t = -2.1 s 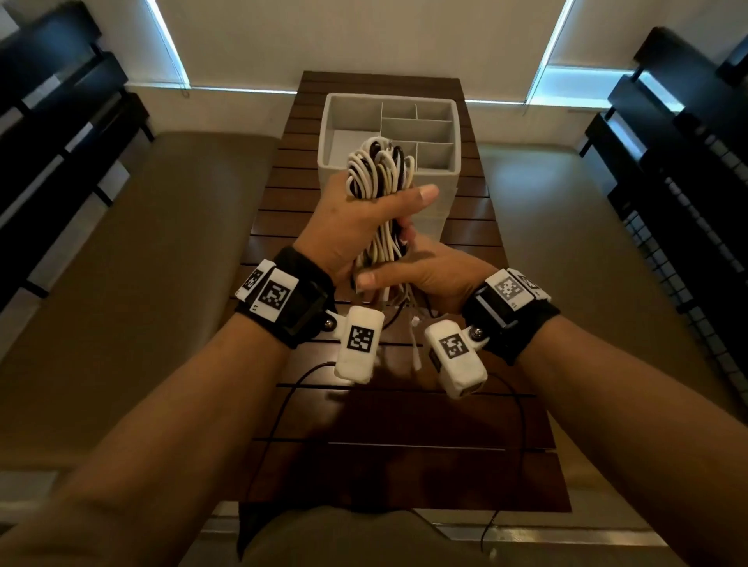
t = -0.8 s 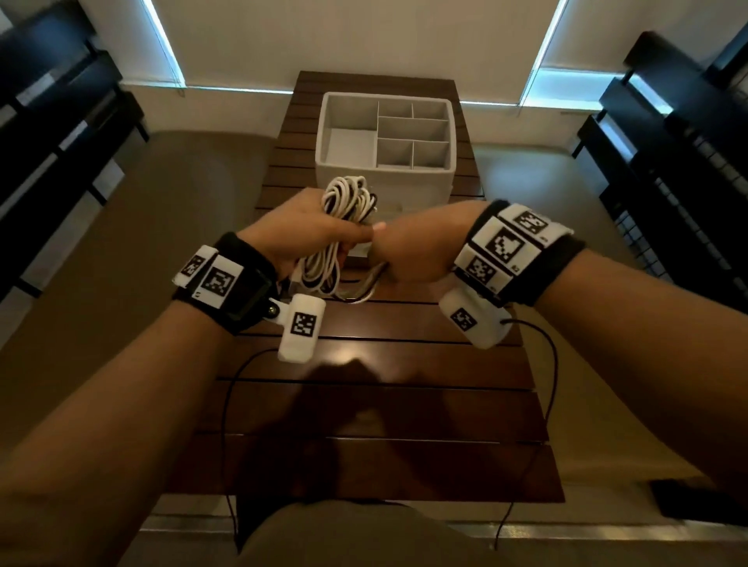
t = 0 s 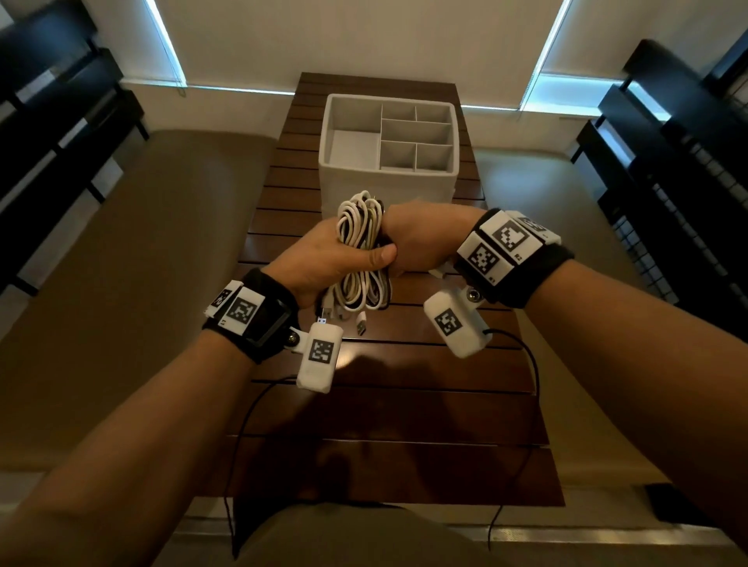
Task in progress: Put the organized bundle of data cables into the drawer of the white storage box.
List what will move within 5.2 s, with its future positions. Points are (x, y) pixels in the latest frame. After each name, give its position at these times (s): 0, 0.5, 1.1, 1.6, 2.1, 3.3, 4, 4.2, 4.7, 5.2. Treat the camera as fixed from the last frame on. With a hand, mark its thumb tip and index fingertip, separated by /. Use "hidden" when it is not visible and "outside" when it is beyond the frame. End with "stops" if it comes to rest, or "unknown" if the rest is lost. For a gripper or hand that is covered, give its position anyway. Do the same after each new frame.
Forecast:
bundle of white and black data cables: (360, 253) (341, 266) (347, 254) (340, 228) (345, 270) (374, 264) (350, 256) (350, 245) (357, 259) (340, 232)
left hand: (391, 253)/(398, 236) (367, 284)/(374, 260) (380, 261)/(385, 240) (379, 224)/(374, 224) (383, 271)/(363, 280) (404, 276)/(407, 256) (385, 265)/(375, 261) (390, 240)/(381, 244) (397, 267)/(395, 245) (374, 220)/(369, 228)
right hand: (380, 266)/(374, 255) (392, 275)/(387, 266) (379, 254)/(387, 229) (375, 218)/(390, 224) (378, 232)/(393, 233) (365, 164)/(371, 204) (387, 240)/(388, 210) (391, 231)/(393, 234) (388, 230)/(396, 244) (343, 256)/(349, 234)

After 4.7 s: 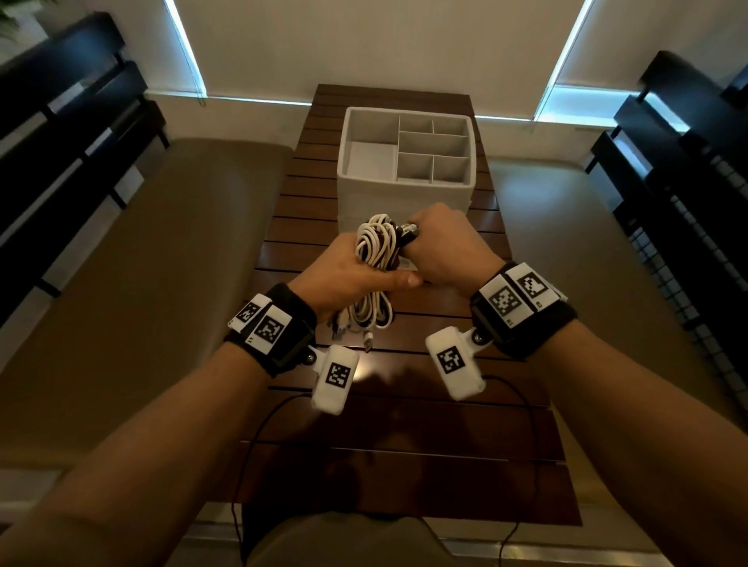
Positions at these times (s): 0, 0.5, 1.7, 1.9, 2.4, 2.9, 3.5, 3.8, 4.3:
bundle of white and black data cables: (375, 270) (359, 243) (366, 256) (364, 266) (367, 284) (363, 323) (371, 313) (359, 287) (382, 302)
left hand: (415, 279)/(414, 257) (393, 232)/(388, 240) (399, 251)/(390, 252) (393, 267)/(387, 268) (393, 289)/(387, 285) (395, 316)/(397, 312) (399, 307)/(393, 308) (390, 291)/(386, 288) (411, 302)/(412, 303)
right hand: (406, 242)/(414, 255) (363, 267)/(367, 245) (376, 302)/(385, 255) (412, 247)/(425, 193) (393, 262)/(395, 241) (386, 279)/(378, 267) (388, 275)/(374, 262) (406, 250)/(408, 208) (432, 197)/(379, 225)

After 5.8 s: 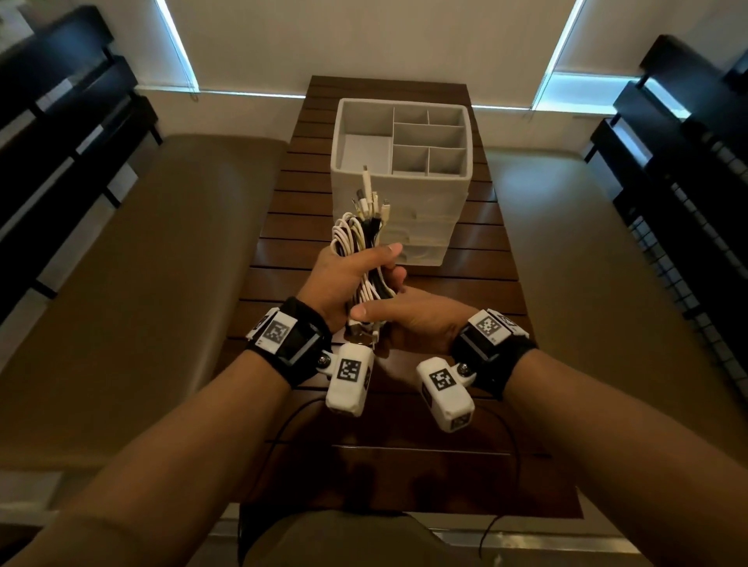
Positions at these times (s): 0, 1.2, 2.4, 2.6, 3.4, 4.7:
bundle of white and black data cables: (363, 263) (376, 274) (322, 238) (324, 242) (312, 286) (303, 278)
white storage box with top compartments: (401, 173) (401, 173) (396, 169) (401, 176) (402, 208) (402, 208)
translucent plastic drawer: (403, 231) (403, 231) (403, 231) (403, 231) (389, 276) (396, 289)
left hand: (397, 251)/(390, 256) (409, 269)/(397, 271) (339, 228)/(331, 235) (342, 237)/(335, 244) (336, 266)/(329, 270) (327, 270)/(322, 257)
right hand: (352, 316)/(341, 313) (353, 330)/(353, 336) (449, 233)/(440, 215) (452, 240)/(445, 220) (409, 294)/(405, 298) (387, 313)/(386, 313)

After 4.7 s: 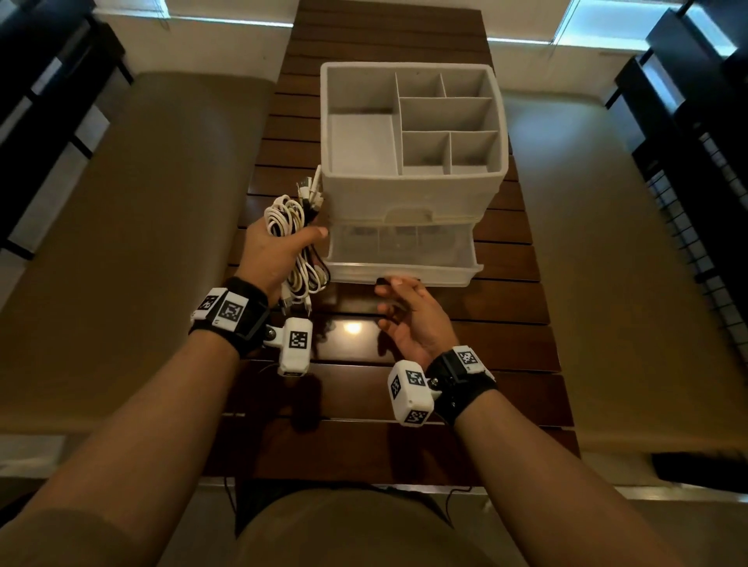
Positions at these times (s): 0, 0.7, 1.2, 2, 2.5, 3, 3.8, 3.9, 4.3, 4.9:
bundle of white and black data cables: (296, 243) (433, 222) (421, 246) (427, 255) (404, 253) (399, 251) (397, 249) (396, 247) (401, 246) (402, 243)
left hand: (323, 234)/(317, 219) (426, 240)/(435, 207) (408, 257)/(414, 235) (441, 273)/(430, 239) (405, 244)/(405, 228) (382, 236)/(381, 226) (380, 234)/(384, 233) (375, 222)/(375, 212) (391, 235)/(365, 248) (387, 240)/(376, 254)
right hand: (391, 282)/(389, 282) (471, 247)/(489, 193) (472, 274)/(460, 274) (470, 282)/(442, 226) (460, 280)/(433, 227) (427, 239)/(420, 222) (429, 237)/(425, 241) (430, 237)/(428, 242) (423, 238)/(417, 234) (426, 233)/(409, 223)

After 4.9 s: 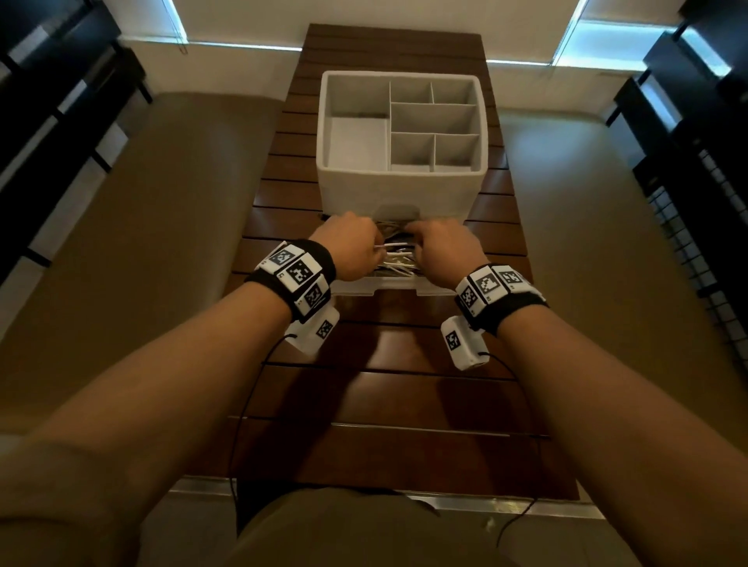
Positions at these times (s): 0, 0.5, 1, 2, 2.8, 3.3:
bundle of white and black data cables: (396, 253) (383, 249) (389, 252) (390, 243) (398, 234) (398, 234)
translucent plastic drawer: (394, 272) (394, 272) (394, 272) (394, 272) (392, 246) (398, 243)
left hand: (381, 249)/(370, 262) (336, 213)/(327, 214) (395, 249)/(385, 244) (388, 269)/(371, 266) (353, 266)/(335, 188) (354, 248)/(330, 206)
right hand: (419, 243)/(403, 234) (396, 253)/(389, 235) (393, 246)/(392, 249) (407, 256)/(413, 256) (430, 271)/(459, 204) (438, 254)/(471, 221)

